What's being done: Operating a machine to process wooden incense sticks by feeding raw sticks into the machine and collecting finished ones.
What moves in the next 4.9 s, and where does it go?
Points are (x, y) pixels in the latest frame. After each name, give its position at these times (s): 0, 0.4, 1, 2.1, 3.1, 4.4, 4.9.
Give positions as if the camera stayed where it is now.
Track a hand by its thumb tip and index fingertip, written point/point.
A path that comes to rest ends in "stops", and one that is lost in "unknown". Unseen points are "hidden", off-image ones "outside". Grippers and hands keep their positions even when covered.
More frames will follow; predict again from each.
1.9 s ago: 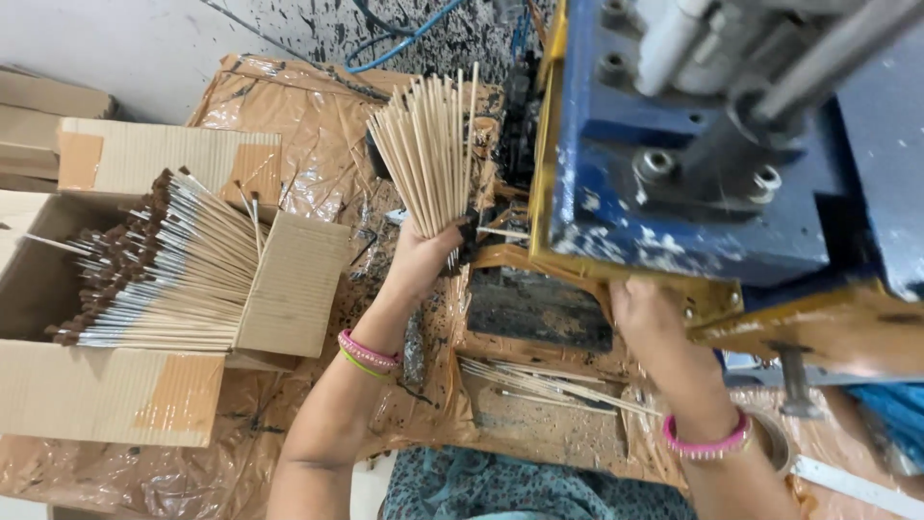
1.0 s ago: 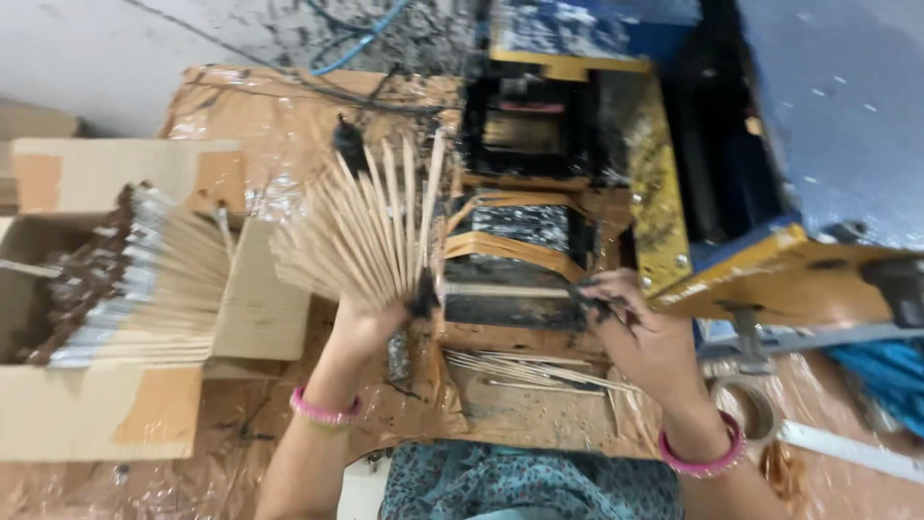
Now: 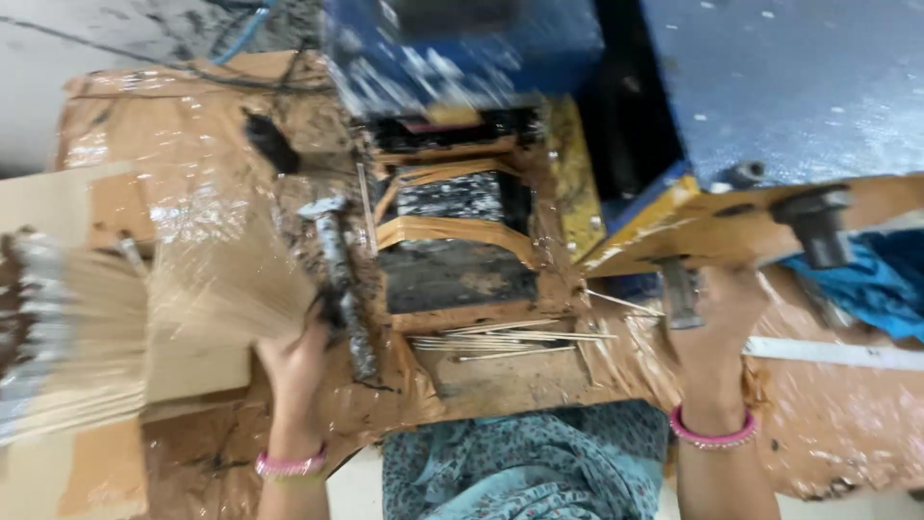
bundle of wooden sticks: (243, 282) (408, 325) (302, 163) (314, 244) (214, 271) (279, 204) (331, 382)
single wooden stick: hidden (500, 312) (416, 213) hidden hidden hidden hidden
left hand: (318, 320)/(316, 297) (379, 337)/(395, 329) (365, 233)/(364, 207) (346, 310)/(350, 265) (294, 284)/(290, 272) (339, 263)/(338, 258) (367, 376)/(370, 364)
right hand: (670, 272)/(678, 275) (553, 307)/(549, 281) (535, 242)/(519, 219) (526, 278)/(514, 265) (658, 266)/(665, 266) (539, 238)/(531, 228) (545, 318)/(540, 282)

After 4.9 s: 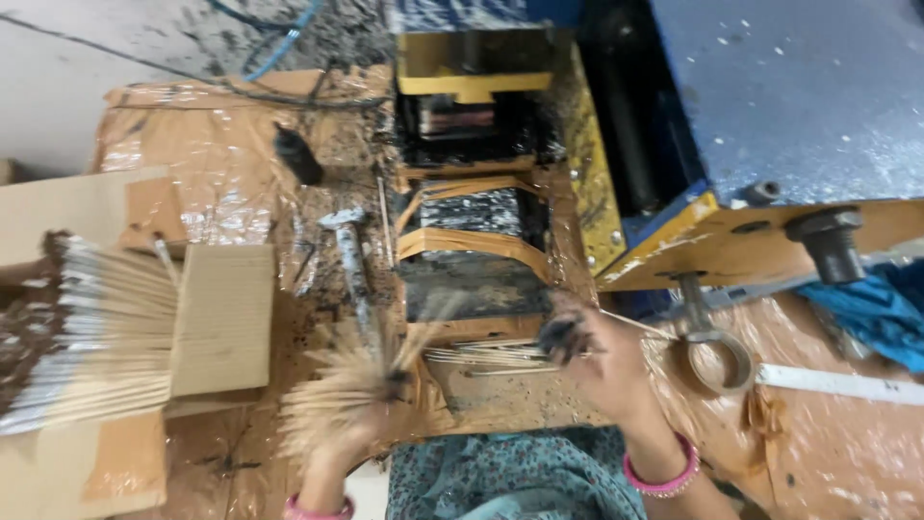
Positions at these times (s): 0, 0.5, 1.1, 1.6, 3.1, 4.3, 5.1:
bundle of wooden sticks: (351, 387) (324, 156) (292, 223) (314, 166) (460, 359) (263, 295) (334, 148)
single wooden stick: hidden (458, 212) (469, 244) hidden hidden hidden hidden
left hand: (386, 384)/(389, 372) (376, 226)/(378, 206) (378, 261)/(378, 262) (380, 228)/(379, 222) (434, 391)/(425, 364) (341, 317)/(337, 304) (383, 225)/(381, 201)
right hand: (570, 339)/(568, 303) (550, 226)/(520, 214) (558, 260)/(540, 245) (552, 249)/(531, 212) (575, 341)/(568, 312) (701, 304)/(709, 294) (546, 225)/(518, 209)

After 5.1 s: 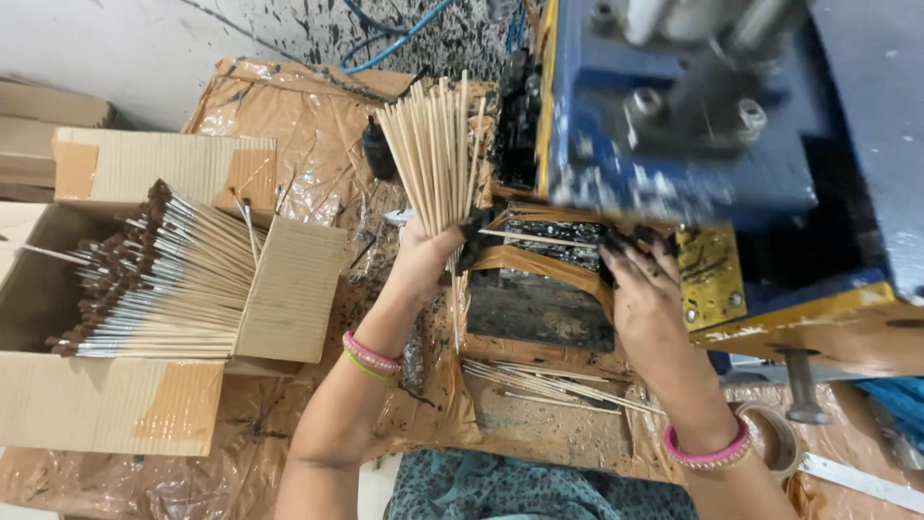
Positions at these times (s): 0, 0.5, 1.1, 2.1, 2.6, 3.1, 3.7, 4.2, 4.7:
bundle of wooden sticks: (433, 159) (398, 210) (492, 404) (359, 278) (397, 163) (427, 161) (347, 249) (438, 269) (437, 153)
single wooden stick: hidden hidden (557, 370) (550, 337) (528, 235) (501, 235) hidden hidden hidden
single wooden stick: hidden hidden hidden hidden hidden hidden hidden (547, 330) (514, 235)
left hand: (461, 239)/(464, 216) (417, 283)/(423, 270) (458, 400)/(442, 385) (430, 326)/(433, 319) (448, 230)/(446, 226) (467, 236)/(466, 225) (404, 294)/(412, 286) (451, 332)/(469, 297) (468, 232)/(468, 207)
right hand: (624, 272)/(599, 251) (652, 309)/(646, 297) (608, 387)/(606, 339) (630, 354)/(630, 339) (609, 262)/(589, 244) (625, 296)/(624, 265) (740, 350)/(742, 342) (636, 347)/(629, 330) (626, 291)/(612, 253)

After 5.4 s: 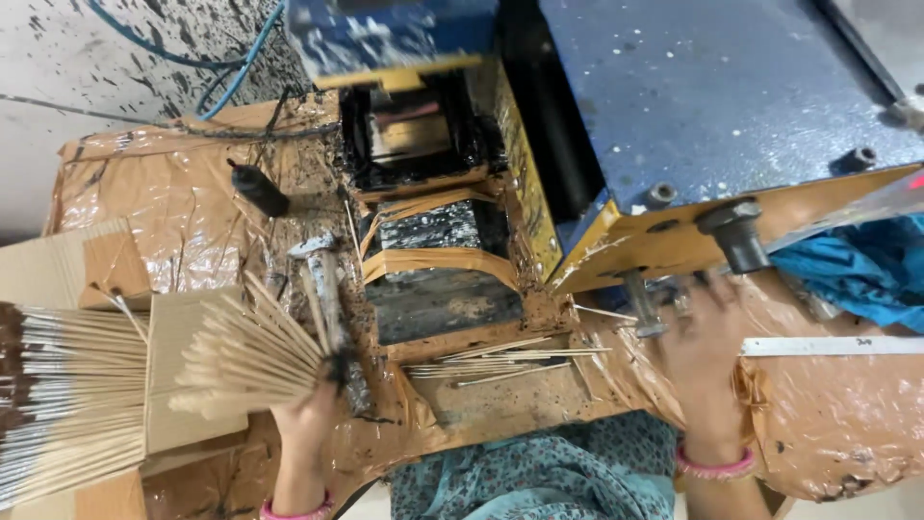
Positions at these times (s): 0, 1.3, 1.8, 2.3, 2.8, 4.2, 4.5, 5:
bundle of wooden sticks: (260, 354) (259, 274) (382, 328) (296, 171) (292, 239) (288, 202) (220, 346) (298, 244)
single wooden stick: hidden hidden (473, 340) (409, 227) (457, 246) hidden hidden hidden
left hand: (330, 367)/(332, 356) (328, 312)/(326, 291) (385, 387)/(395, 362) (355, 246)/(351, 219) (337, 289)/(337, 270) (354, 252)/(352, 235) (309, 356)/(307, 340) (343, 301)/(344, 280)
right hand: (655, 299)/(662, 285) (595, 278)/(598, 271) (539, 325)/(527, 312) (517, 253)/(492, 220) (568, 266)/(559, 260) (509, 235)/(501, 224) (654, 275)/(663, 268) (524, 282)/(506, 263)

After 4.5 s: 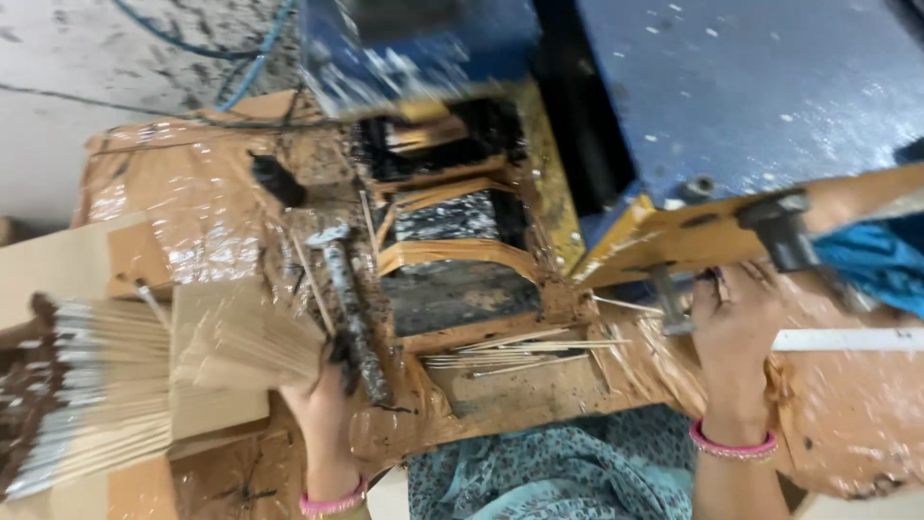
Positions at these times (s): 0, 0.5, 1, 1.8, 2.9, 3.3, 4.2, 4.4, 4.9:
bundle of wooden sticks: (253, 344) (323, 242) (292, 165) (436, 353) (334, 427) (350, 327) (270, 172) (245, 265) (322, 271)
single wooden stick: hidden hidden hidden hidden hidden (474, 337) (406, 209) hidden hidden
left hand: (338, 352)/(336, 336) (370, 297)/(370, 277) (370, 217)/(372, 200) (426, 370)/(414, 356) (393, 410)/(397, 402) (385, 359)/(385, 343) (328, 239)/(334, 224) (308, 311)/(311, 288) (368, 323)/(369, 291)
right hand: (695, 272)/(705, 266) (554, 281)/(536, 262) (552, 220)/(542, 185) (560, 341)/(554, 309) (544, 449)/(521, 391) (554, 327)/(553, 312) (516, 223)/(510, 209) (628, 236)/(631, 224) (541, 277)/(528, 258)

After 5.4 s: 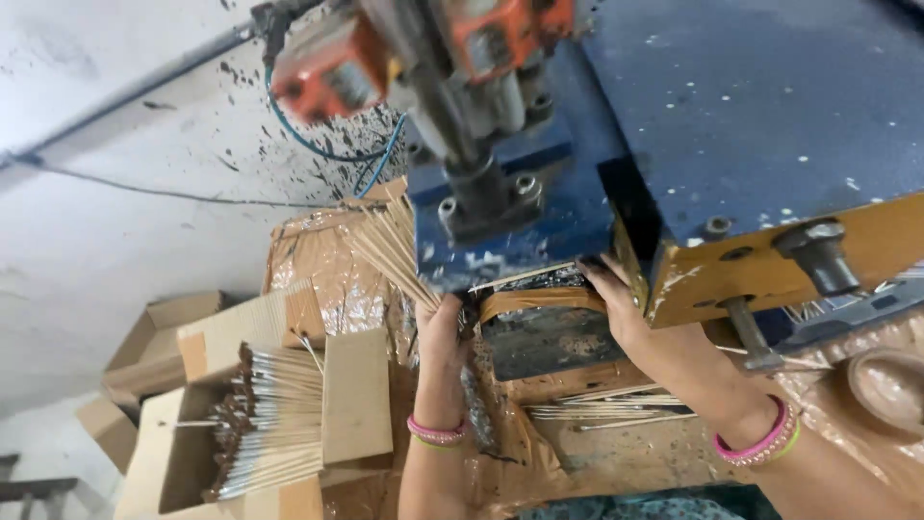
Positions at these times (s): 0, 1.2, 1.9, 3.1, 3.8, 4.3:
bundle of wooden sticks: (393, 253) (380, 277) (387, 262) (400, 259) (371, 400) (410, 280)
left hand: (457, 292)/(456, 275) (437, 328)/(435, 311) (460, 306)/(459, 291) (455, 298)/(453, 300) (442, 417)/(438, 395) (463, 324)/(468, 315)
right hand: (611, 287)/(589, 258) (584, 301)/(569, 292) (624, 298)/(626, 278) (618, 287)/(604, 256) (786, 335)/(788, 308) (619, 292)/(612, 276)

